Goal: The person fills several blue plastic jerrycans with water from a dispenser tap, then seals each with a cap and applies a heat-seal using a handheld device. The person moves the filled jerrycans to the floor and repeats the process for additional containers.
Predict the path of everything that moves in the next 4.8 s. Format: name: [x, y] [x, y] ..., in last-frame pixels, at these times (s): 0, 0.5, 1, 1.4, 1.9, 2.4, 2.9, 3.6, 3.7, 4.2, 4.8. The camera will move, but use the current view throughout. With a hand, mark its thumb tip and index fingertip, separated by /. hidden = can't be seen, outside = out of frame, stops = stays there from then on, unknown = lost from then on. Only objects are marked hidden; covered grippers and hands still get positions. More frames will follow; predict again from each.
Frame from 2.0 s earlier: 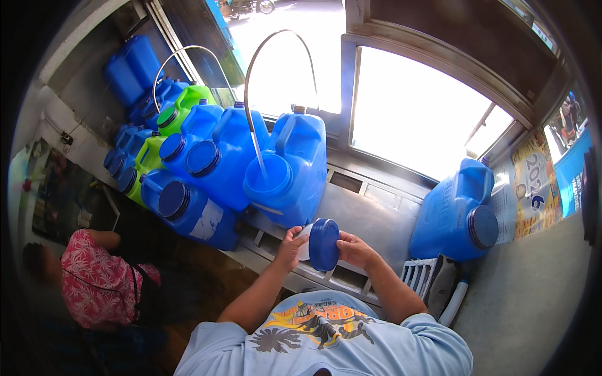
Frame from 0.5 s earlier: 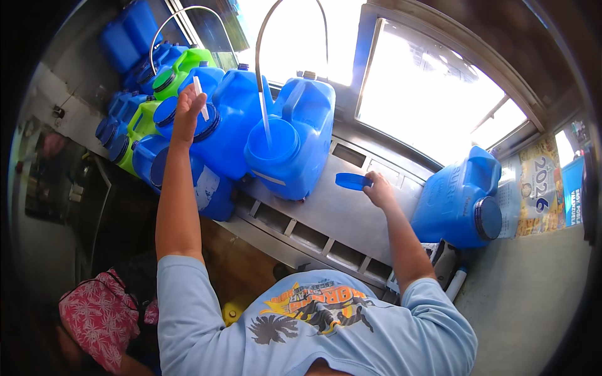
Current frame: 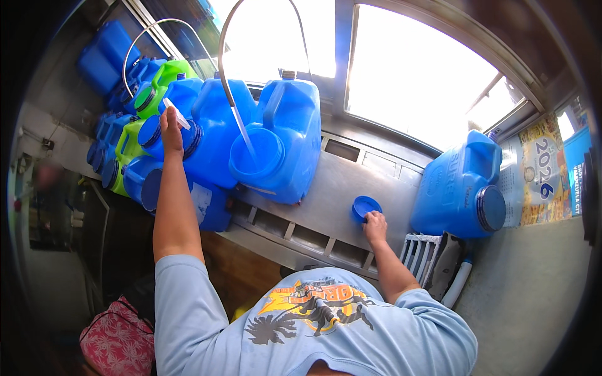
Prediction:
large blue screw cap: [366, 209] [364, 214] [363, 211] [364, 211] [363, 212] [363, 210] [331, 203] [324, 204] stops
left hand: [168, 108]/[171, 105] [173, 107]/[175, 106] [167, 109]/[176, 107] [167, 109]/[176, 108] [168, 110]/[170, 107] [168, 109]/[164, 109] [167, 109]/[166, 107] [163, 111]/[163, 109] [163, 111]/[163, 109] [159, 115]/[162, 112] [159, 118]/[162, 114]
right hand: [364, 223]/[367, 218] [362, 232]/[362, 230] [362, 230]/[360, 227] [360, 234]/[360, 225] [360, 232]/[361, 226] [359, 225]/[357, 223] [334, 217]/[332, 216] [336, 198]/[337, 192] [334, 193]/[335, 189] [327, 111]/[324, 115] [311, 104]/[310, 111]

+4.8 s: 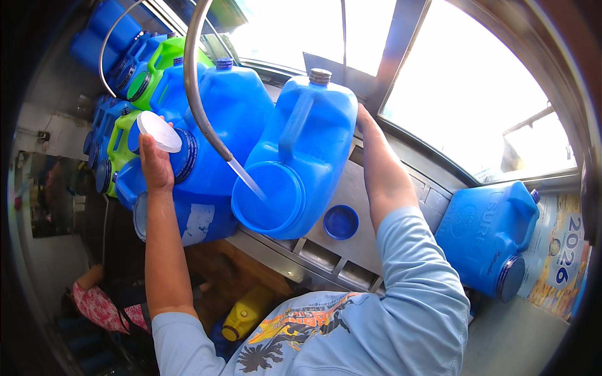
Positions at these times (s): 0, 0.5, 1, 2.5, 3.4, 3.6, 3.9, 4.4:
white plastic inner lid: [159, 132] [162, 130] [173, 111] [165, 127] stops
left hand: [140, 135]/[149, 119] [149, 131]/[154, 114] [177, 113]/[164, 107] [150, 127]/[154, 113] stops
right hand: [340, 101]/[337, 107] [343, 113]/[350, 113] [358, 107]/[365, 103] [348, 121]/[361, 117] stops

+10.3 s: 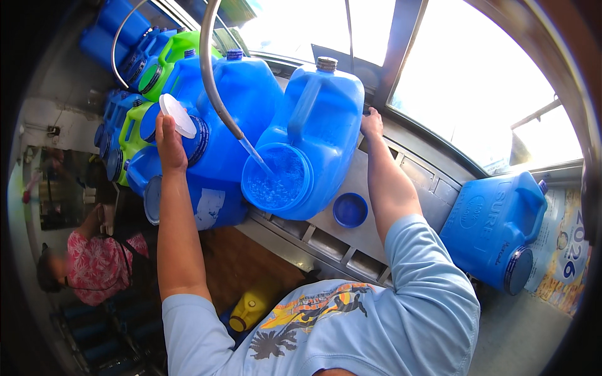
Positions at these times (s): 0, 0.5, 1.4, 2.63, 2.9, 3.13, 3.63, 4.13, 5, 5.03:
large blue screw cap: [350, 210] [350, 210] [350, 210] [350, 210] [350, 210] [355, 225] [392, 238] [388, 255] [296, 165] [283, 169]
white plastic inner lid: [178, 116] [178, 115] [178, 116] [178, 117] [182, 117] [185, 117] [272, 170] [293, 174] [253, 193] [253, 193]
left hand: [161, 115]/[168, 103] [164, 115]/[169, 103] [162, 115]/[169, 103] [162, 116]/[169, 100] [166, 113]/[173, 98] [171, 112]/[177, 93] [284, 195]/[285, 144] [302, 198]/[306, 148] [273, 224]/[244, 138] [275, 220]/[246, 138]
right hand: [360, 115]/[372, 109] [360, 116]/[374, 110] [359, 117]/[374, 111] [363, 134]/[376, 126] [350, 208]/[357, 193] [360, 240]/[361, 234] [387, 242]/[395, 239] [393, 260]/[410, 251] [331, 172]/[339, 152] [323, 169]/[333, 147]

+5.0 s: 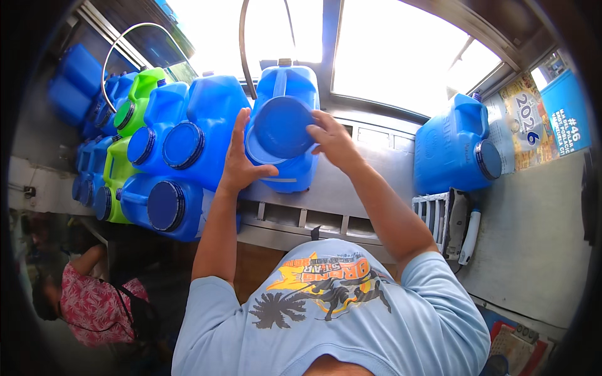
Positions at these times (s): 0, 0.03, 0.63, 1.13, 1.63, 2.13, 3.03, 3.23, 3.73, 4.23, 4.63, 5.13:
large blue screw cap: [284, 127] [276, 132] stops
purple shrink seal band: hidden hidden hidden hidden hidden hidden hidden hidden hidden hidden [401, 277] [372, 223]
left hand: [282, 171]/[245, 108] [281, 170]/[245, 110] [285, 167]/[248, 121] [286, 165]/[249, 121] [265, 161]/[245, 117] [253, 169]/[228, 135] [264, 172]/[229, 146] [259, 152]/[226, 131] [271, 151]/[228, 128] [272, 157]/[230, 131] [275, 162]/[241, 121] [279, 165]/[248, 120]
right hand: [311, 126]/[311, 116] [304, 125]/[306, 113] [286, 125]/[286, 113] [286, 122]/[286, 110] [320, 148]/[325, 134] [402, 275]/[403, 273] [424, 269]/[424, 270] [425, 268]/[425, 269] [428, 266]/[427, 264] [431, 272]/[430, 270] [409, 270]/[409, 268] [377, 203]/[374, 200]

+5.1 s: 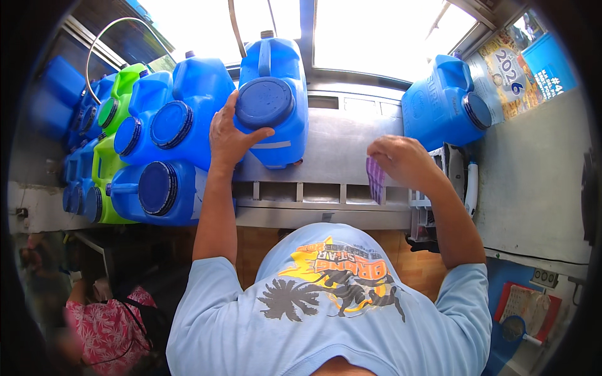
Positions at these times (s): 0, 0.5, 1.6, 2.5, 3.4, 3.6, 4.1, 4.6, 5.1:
purple shrink seal band: [375, 178] [324, 185] [263, 104] [272, 106] stops
white heat gun with blue nozzle: [471, 187] [471, 187] [471, 187] [470, 183] [397, 147] [371, 142] [353, 126] [350, 110] [351, 118]
left hand: [273, 132]/[237, 92] [323, 184]/[312, 153] [240, 94]/[233, 105] [287, 114]/[273, 68] [285, 126]/[277, 70] [281, 127]/[276, 74] [280, 126]/[272, 76] unknown
right hand: [378, 156]/[374, 154] [338, 165]/[332, 159] [280, 80]/[290, 83] [463, 197]/[476, 190] [416, 169]/[401, 156] [401, 159]/[380, 143] [388, 137]/[358, 125] [381, 117]/[355, 110] [384, 125]/[355, 116]

